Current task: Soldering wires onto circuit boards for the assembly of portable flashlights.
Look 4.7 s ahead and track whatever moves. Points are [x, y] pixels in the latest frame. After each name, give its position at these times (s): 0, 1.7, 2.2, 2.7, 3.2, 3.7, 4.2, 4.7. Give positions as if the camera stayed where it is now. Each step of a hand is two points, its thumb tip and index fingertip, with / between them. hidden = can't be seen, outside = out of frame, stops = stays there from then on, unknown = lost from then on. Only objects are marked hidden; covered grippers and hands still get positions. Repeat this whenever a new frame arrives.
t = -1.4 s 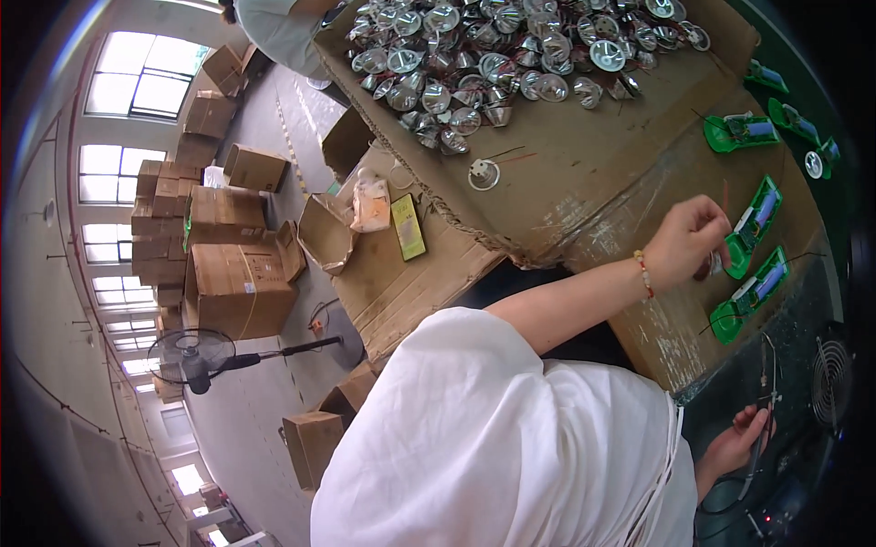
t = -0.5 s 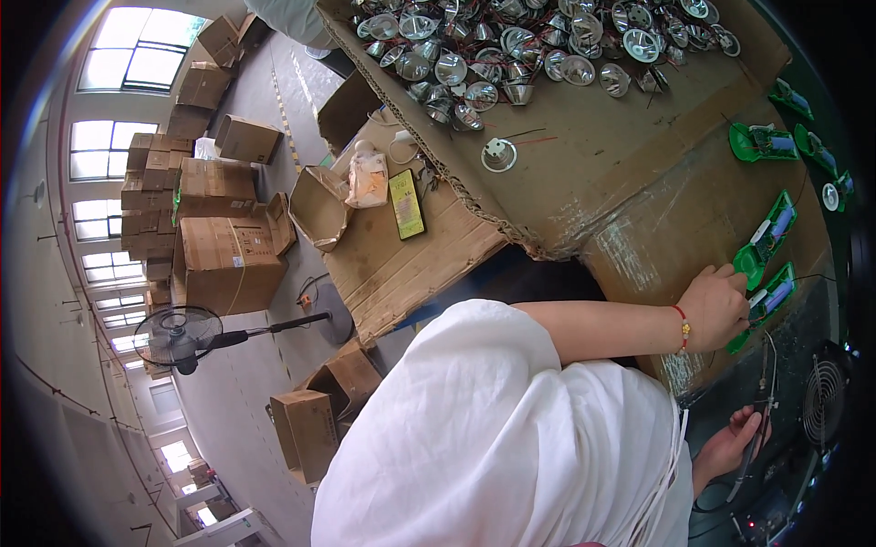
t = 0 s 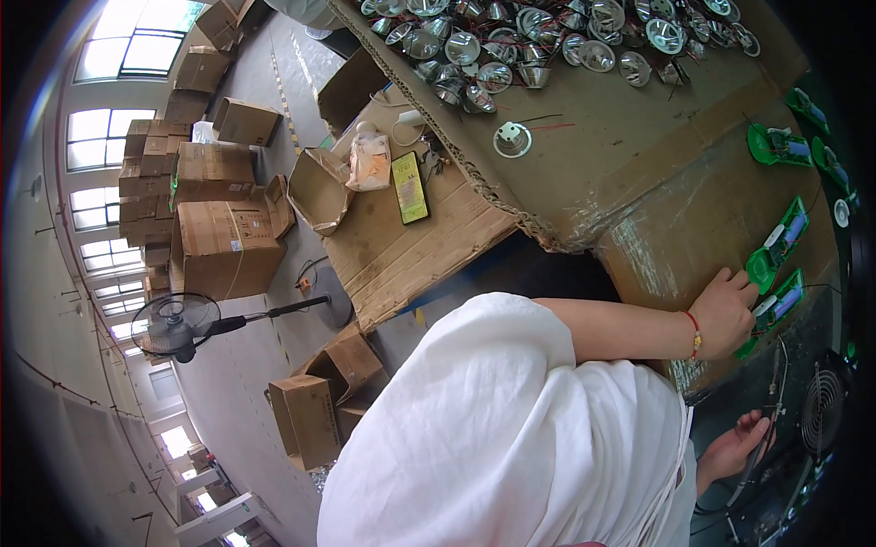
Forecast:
soldering iron with solder feed tube: [771, 417] [814, 421] [795, 432] [739, 433] [737, 417] [733, 419] [734, 421] [733, 427]
left hand: [741, 334]/[738, 327] [763, 353]/[765, 345] [755, 347]/[754, 340] [733, 329]/[735, 321] [724, 325]/[721, 319] [724, 326]/[720, 321] [722, 327]/[719, 323] [699, 356]/[707, 362]
right hand: [764, 421]/[767, 413] [813, 423]/[814, 415] [796, 424]/[795, 415] [744, 417]/[750, 412] [738, 410]/[739, 405] [736, 407]/[737, 404] [736, 412]/[738, 407] [737, 420]/[738, 415]

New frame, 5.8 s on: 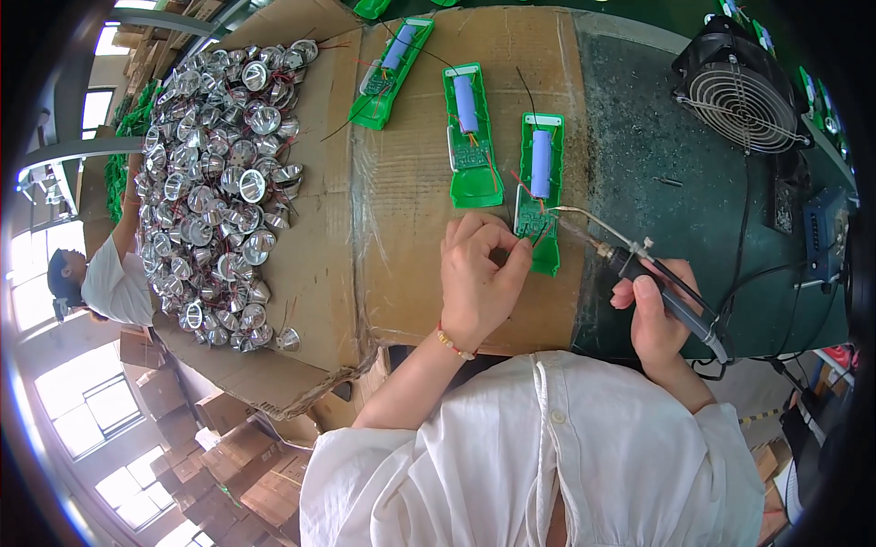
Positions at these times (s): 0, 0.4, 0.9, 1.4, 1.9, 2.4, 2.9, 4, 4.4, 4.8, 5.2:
soldering iron with solder feed tube: [649, 282] [661, 271] [687, 268] [680, 268] [705, 256] [713, 219] [696, 206] [637, 250] [620, 223] [616, 222] [657, 230]
green flashlight housing with battery: [539, 191] [539, 191] [599, 130] outside stops
green flashlight housing with battery: [469, 134] [469, 134] [469, 134] [469, 134] [504, 136] [506, 144] stops
silver reflector cup with wires: hidden hidden [569, 172] [652, 9] stops
silver reflector cup with wires: hidden hidden hidden hidden [278, 176] [284, 180] hidden hidden hidden [464, 203] [462, 206]
left hand: [521, 243]/[513, 250] [522, 244]/[510, 248] [552, 163]/[545, 170] outside [513, 187]/[463, 120] [319, 167]/[323, 168] [508, 207]/[491, 203] [496, 206]/[484, 206] [497, 186]/[486, 192] stops
right hand: [640, 274]/[643, 260] [658, 267]/[659, 257] [670, 253]/[673, 248] [658, 258]/[666, 250] [691, 241]/[689, 234] [708, 221]/[705, 208] [687, 206]/[681, 192] [621, 240]/[628, 228] [600, 217]/[605, 205] [596, 216]/[602, 207] [633, 217]/[635, 207]

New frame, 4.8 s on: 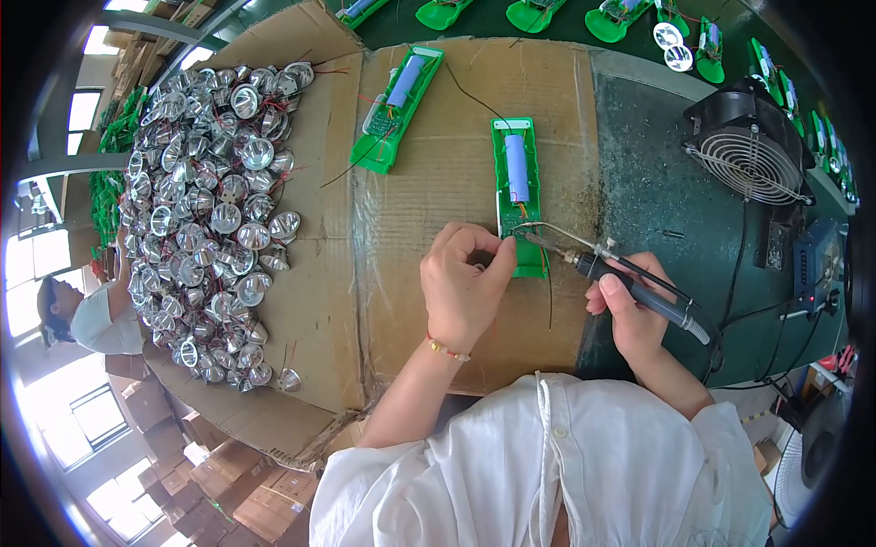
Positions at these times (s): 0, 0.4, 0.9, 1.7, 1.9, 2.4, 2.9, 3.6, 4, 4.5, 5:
soldering iron with solder feed tube: [623, 280] [661, 290] [660, 300] [632, 290] [652, 292] [679, 279] [668, 291] [675, 292] [695, 262] [695, 269] [625, 290]
green flashlight housing with battery: [519, 196] [519, 196] [519, 196] [519, 196] [519, 196] [522, 195] outside stops
green flashlight housing with battery: [616, 16] [616, 16] [616, 16] [616, 16] [616, 16] [616, 16] [616, 16] [582, 52] [557, 178] stops
green flashlight housing with battery: [537, 11] [537, 11] [537, 11] [537, 11] [537, 11] [537, 11] [537, 11] [528, 38] [492, 173] stops
silver reflector cup with wires: [478, 265] [477, 272] [476, 281] [487, 269] [486, 268] [496, 296] outside stops
silver reflector cup with wires: hidden hidden hidden hidden hidden hidden hidden hidden hidden [295, 223] [381, 259]
silver reflector cup with wires: hidden hidden hidden hidden hidden hidden hidden hidden hidden [268, 206] [362, 222]
left hand: [507, 239]/[496, 246] [507, 238]/[495, 247] [493, 294]/[488, 280] [510, 255]/[504, 256] [510, 253]/[503, 253] [489, 254]/[477, 254] outside [553, 65]/[550, 64] [455, 175]/[431, 147] [327, 242]/[311, 230] [357, 276]/[335, 272]
right hand: [604, 276]/[609, 264] [639, 278]/[641, 265] [642, 291]/[645, 275] [613, 281]/[615, 268] [633, 279]/[632, 265] [667, 267]/[667, 259] [644, 276]/[654, 266] [649, 274]/[656, 266] [684, 250]/[683, 242] [693, 255]/[691, 241] [614, 291]/[621, 254]

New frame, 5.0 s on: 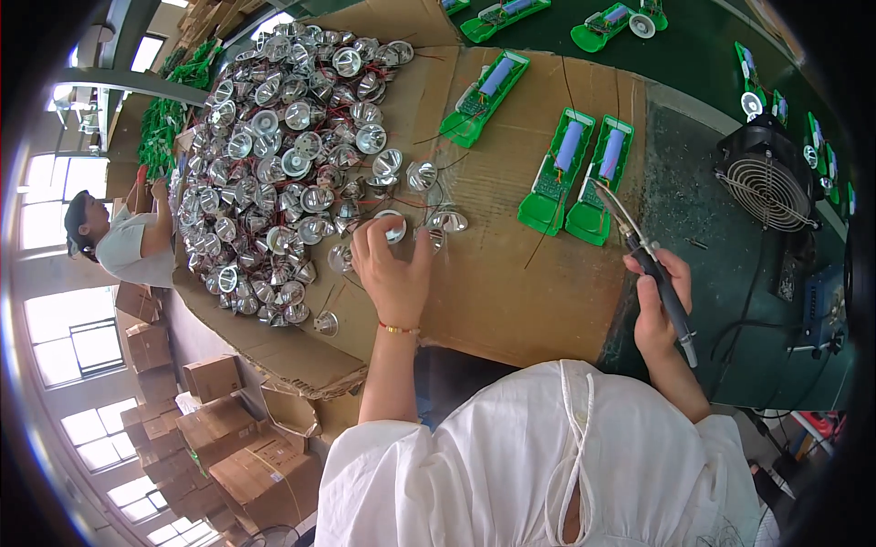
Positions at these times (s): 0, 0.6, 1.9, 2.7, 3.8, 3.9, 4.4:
soldering iron with solder feed tube: [654, 278] [678, 292] [670, 279] [670, 272] [695, 281] [706, 284] [695, 298]
green flashlight housing with battery: [601, 179] [601, 179] [601, 179] [601, 179] [601, 174] [610, 161] [722, 77]
silver reflector cup with wires: [448, 219] [428, 227] [545, 240] hidden hidden hidden hidden
silver reflector cup with wires: [390, 227] hidden [414, 217] [414, 217] [414, 217] [414, 217] hidden
left hand: [422, 230]/[405, 221] [463, 212]/[459, 210] [568, 221]/[562, 221] [578, 215]/[572, 218] [591, 212]/[577, 193] [609, 207]/[600, 159] [714, 75]/[699, 42]
right hand: [645, 276]/[654, 247] [670, 291]/[674, 266] [657, 269]/[663, 261] [655, 262]/[661, 255] [691, 269]/[690, 263] [699, 270]/[698, 265] [681, 278]/[687, 276]

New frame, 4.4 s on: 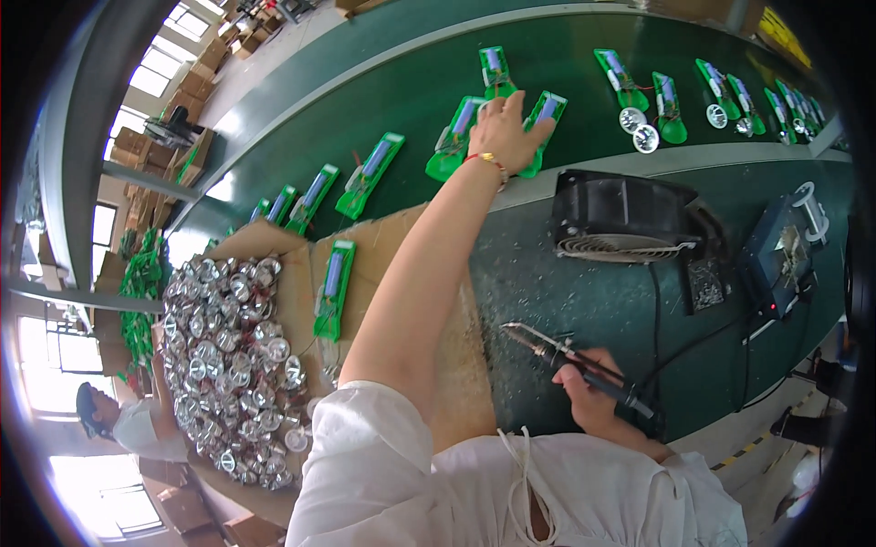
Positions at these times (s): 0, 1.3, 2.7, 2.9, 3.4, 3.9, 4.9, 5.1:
soldering iron with solder feed tube: [589, 375] [603, 344] [567, 416] [564, 416] [563, 421] stops
silver reflector cup with wires: hidden [342, 412] hidden hidden [434, 416] [434, 416] [445, 416] [447, 416]
left hand: [539, 127]/[514, 97] [368, 388]/[351, 388] [460, 392]/[454, 391] [460, 394]/[452, 393] [458, 393]/[452, 393] [459, 393]/[452, 392] [473, 396]/[467, 393] [472, 395]/[467, 393]
right hand: [564, 365]/[574, 358] [595, 338]/[593, 331] [550, 409]/[555, 401] [547, 411]/[552, 402] [551, 414]/[555, 404] stops

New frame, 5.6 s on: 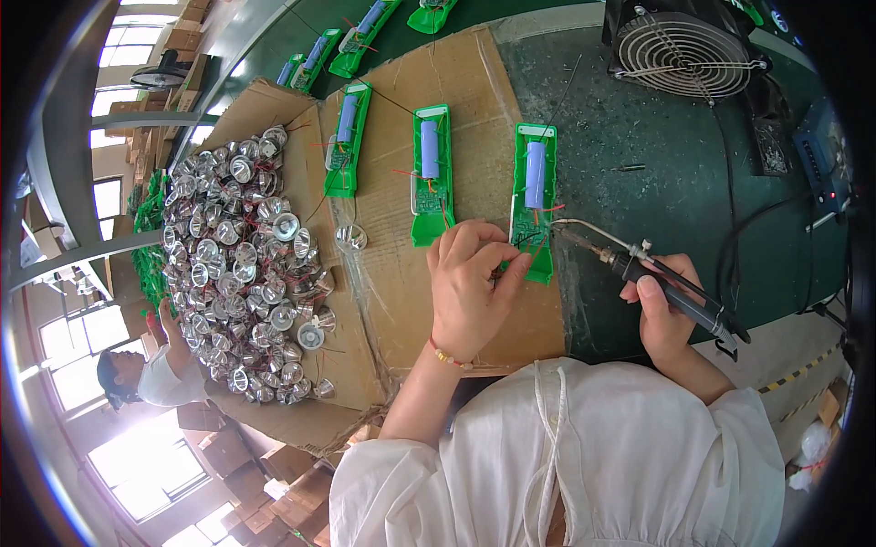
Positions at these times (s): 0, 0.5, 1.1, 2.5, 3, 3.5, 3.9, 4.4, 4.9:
soldering iron with solder feed tube: [657, 286] [678, 265] [678, 248] [611, 279] [620, 278] [622, 277] [601, 271] [601, 261] [623, 261]
green flashlight housing with battery: [431, 175] [451, 190] [477, 209] stops
green flashlight housing with battery: [532, 201] outside outside hidden hidden hidden hidden hidden hidden
silver reflector cup with wires: [495, 278] [554, 134] outside hidden hidden hidden hidden hidden hidden
silver reflector cup with wires: [352, 238] [352, 238] [352, 238] [352, 238] [352, 238] [456, 298] [483, 308] stops
left hand: [525, 262]/[514, 257] [530, 41]/[481, 12] [475, 239]/[426, 205] [476, 258]/[470, 262] [448, 289]/[433, 271] [475, 311]/[472, 294] [488, 264]/[480, 268] stops
right hand: [643, 276]/[646, 264] [659, 252]/[663, 242] [673, 241]/[669, 230] [586, 276]/[593, 261] [601, 273]/[607, 258] [601, 275]/[609, 258] [578, 269]/[586, 254] [578, 254]/[582, 246] [598, 254]/[601, 243]

